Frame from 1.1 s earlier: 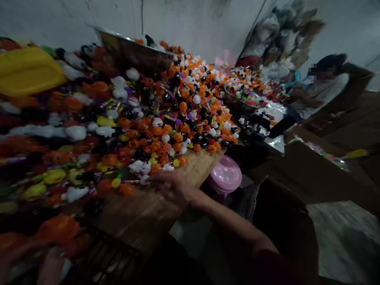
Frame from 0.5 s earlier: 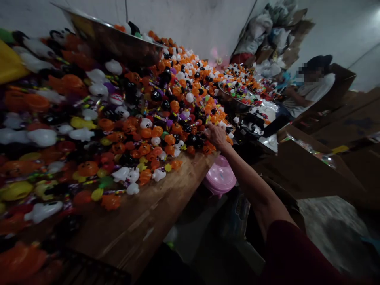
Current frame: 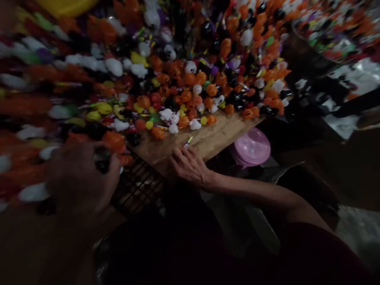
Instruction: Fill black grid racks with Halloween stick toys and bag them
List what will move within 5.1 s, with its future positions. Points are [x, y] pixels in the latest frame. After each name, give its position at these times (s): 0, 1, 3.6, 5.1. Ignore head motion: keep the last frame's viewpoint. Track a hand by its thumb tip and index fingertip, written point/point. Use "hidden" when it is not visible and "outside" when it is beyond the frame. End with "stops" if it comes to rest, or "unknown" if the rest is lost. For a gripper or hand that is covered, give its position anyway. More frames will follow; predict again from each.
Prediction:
white ghost stick toy: hidden [159, 143] hidden [112, 144]
black stick toy with red collar: hidden hidden [215, 141] [174, 156]
left hand: [114, 155]/[109, 151] [108, 154]/[106, 148] [192, 160]/[194, 136] [196, 159]/[191, 150]
right hand: [172, 159]/[169, 158] [162, 156]/[161, 152] [211, 146]/[207, 137] [252, 115]/[243, 106]

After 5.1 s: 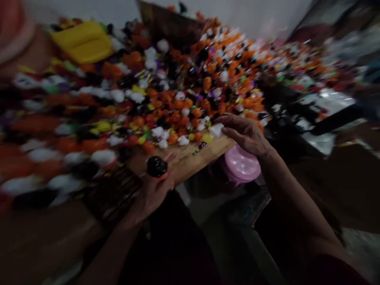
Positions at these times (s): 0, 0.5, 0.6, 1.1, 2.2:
black grid rack: [113, 194] [113, 194] [113, 194] [113, 194] [105, 199]
black stick toy with red collar: [157, 167] [66, 219] [39, 237] [44, 247] outside
white ghost stick toy with yellow collar: [216, 131] [118, 188] [103, 192] [85, 210] [95, 184]
left hand: [175, 168]/[175, 162] [113, 216]/[123, 207] [89, 229]/[107, 216] [85, 238]/[106, 237] [43, 253]/[59, 240]
right hand: [220, 130]/[216, 124] [111, 191]/[111, 168] [100, 207]/[105, 188] [67, 247]/[78, 246] [82, 202]/[92, 201]

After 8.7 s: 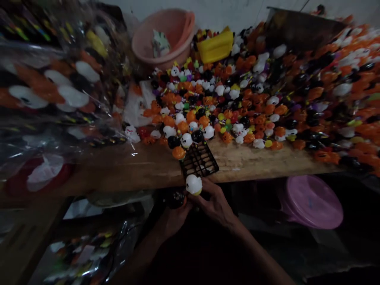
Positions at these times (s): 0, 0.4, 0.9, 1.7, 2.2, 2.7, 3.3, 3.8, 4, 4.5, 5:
black grid rack: [199, 160] [193, 158] [195, 158] [195, 157] [193, 164] [193, 164] [191, 167] [202, 162] stops
black stick toy with red collar: hidden [156, 193] [189, 171] [210, 171] hidden hidden hidden hidden hidden hidden hidden
white ghost stick toy with yellow collar: [194, 184] [203, 149] [215, 150] [213, 155] [211, 152] [211, 152] [205, 151] [199, 147] stops
right hand: [190, 189]/[188, 190] [201, 159]/[199, 160] [203, 157]/[202, 157] [206, 160]/[203, 157] [206, 159]/[204, 158] [206, 160]/[204, 157] [201, 157]/[199, 156] [191, 152]/[188, 151] stops

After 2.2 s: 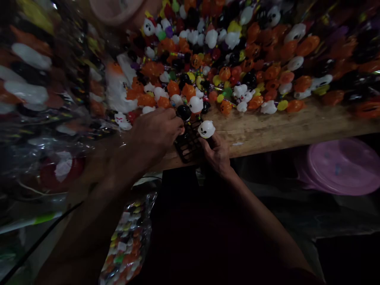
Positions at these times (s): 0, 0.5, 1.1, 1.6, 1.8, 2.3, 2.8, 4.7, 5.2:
black grid rack: [190, 145] [191, 145] [189, 148] [197, 140] stops
white ghost stick toy with yellow collar: [206, 129] [205, 130] [195, 130] [187, 126] [187, 125] [185, 127] [183, 125] hidden hidden
left hand: [182, 128]/[179, 130] [177, 129]/[178, 135] [179, 125]/[182, 123] [174, 128]/[182, 120] [175, 128]/[184, 125] [172, 125]/[181, 117] [166, 122]/[174, 115] unknown
right hand: [200, 138]/[199, 137] [200, 139]/[199, 136] [193, 136]/[192, 136] [183, 133]/[182, 132] [182, 133]/[182, 132] [183, 133]/[183, 135] [184, 134]/[184, 134] [181, 152]/[177, 146] outside

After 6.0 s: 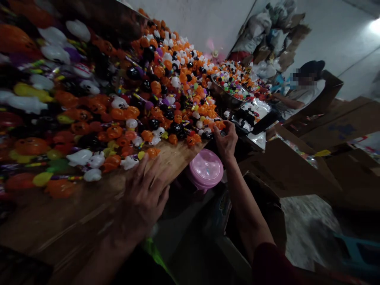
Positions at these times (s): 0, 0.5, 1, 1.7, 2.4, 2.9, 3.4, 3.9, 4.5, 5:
orange pumpkin stick toy with red collar: [218, 125] [153, 171] [110, 219] outside outside outside hidden hidden hidden hidden
black stick toy with white collar: hidden [208, 138] [217, 134] outside [34, 225] [25, 220] outside hidden hidden hidden
left hand: [165, 184]/[170, 167] [150, 180]/[150, 175] unknown
right hand: [211, 127]/[217, 124] [206, 138]/[208, 133] [214, 139]/[213, 129] outside [19, 265]/[27, 260] outside/[31, 258] outside outside unknown

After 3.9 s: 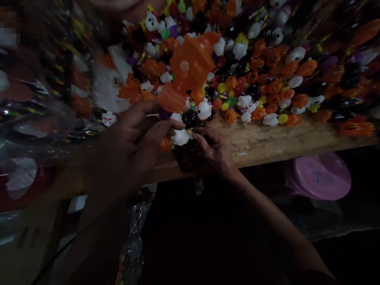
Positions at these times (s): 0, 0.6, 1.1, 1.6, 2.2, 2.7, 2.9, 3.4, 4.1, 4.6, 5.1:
orange pumpkin stick toy with red collar: [191, 63] [204, 99] [211, 100] [231, 124] [217, 134] [233, 126] [236, 127] [230, 135] [231, 124] [209, 122] [198, 127]
left hand: [171, 119]/[174, 110] [187, 117]/[187, 111] [185, 119]/[188, 109] [193, 132]/[196, 121] [194, 125]/[199, 120] [189, 124]/[198, 119] [187, 123]/[195, 117] [186, 124]/[193, 113] [187, 123]/[193, 112] stops
right hand: [193, 135]/[189, 134] [222, 119]/[219, 116] [193, 106]/[192, 115] [229, 140]/[233, 138] [234, 145]/[230, 148] [233, 151]/[227, 154] [234, 150]/[226, 152] [228, 150]/[232, 148] [222, 144]/[222, 143] [196, 137]/[194, 138] [193, 138]/[192, 139]

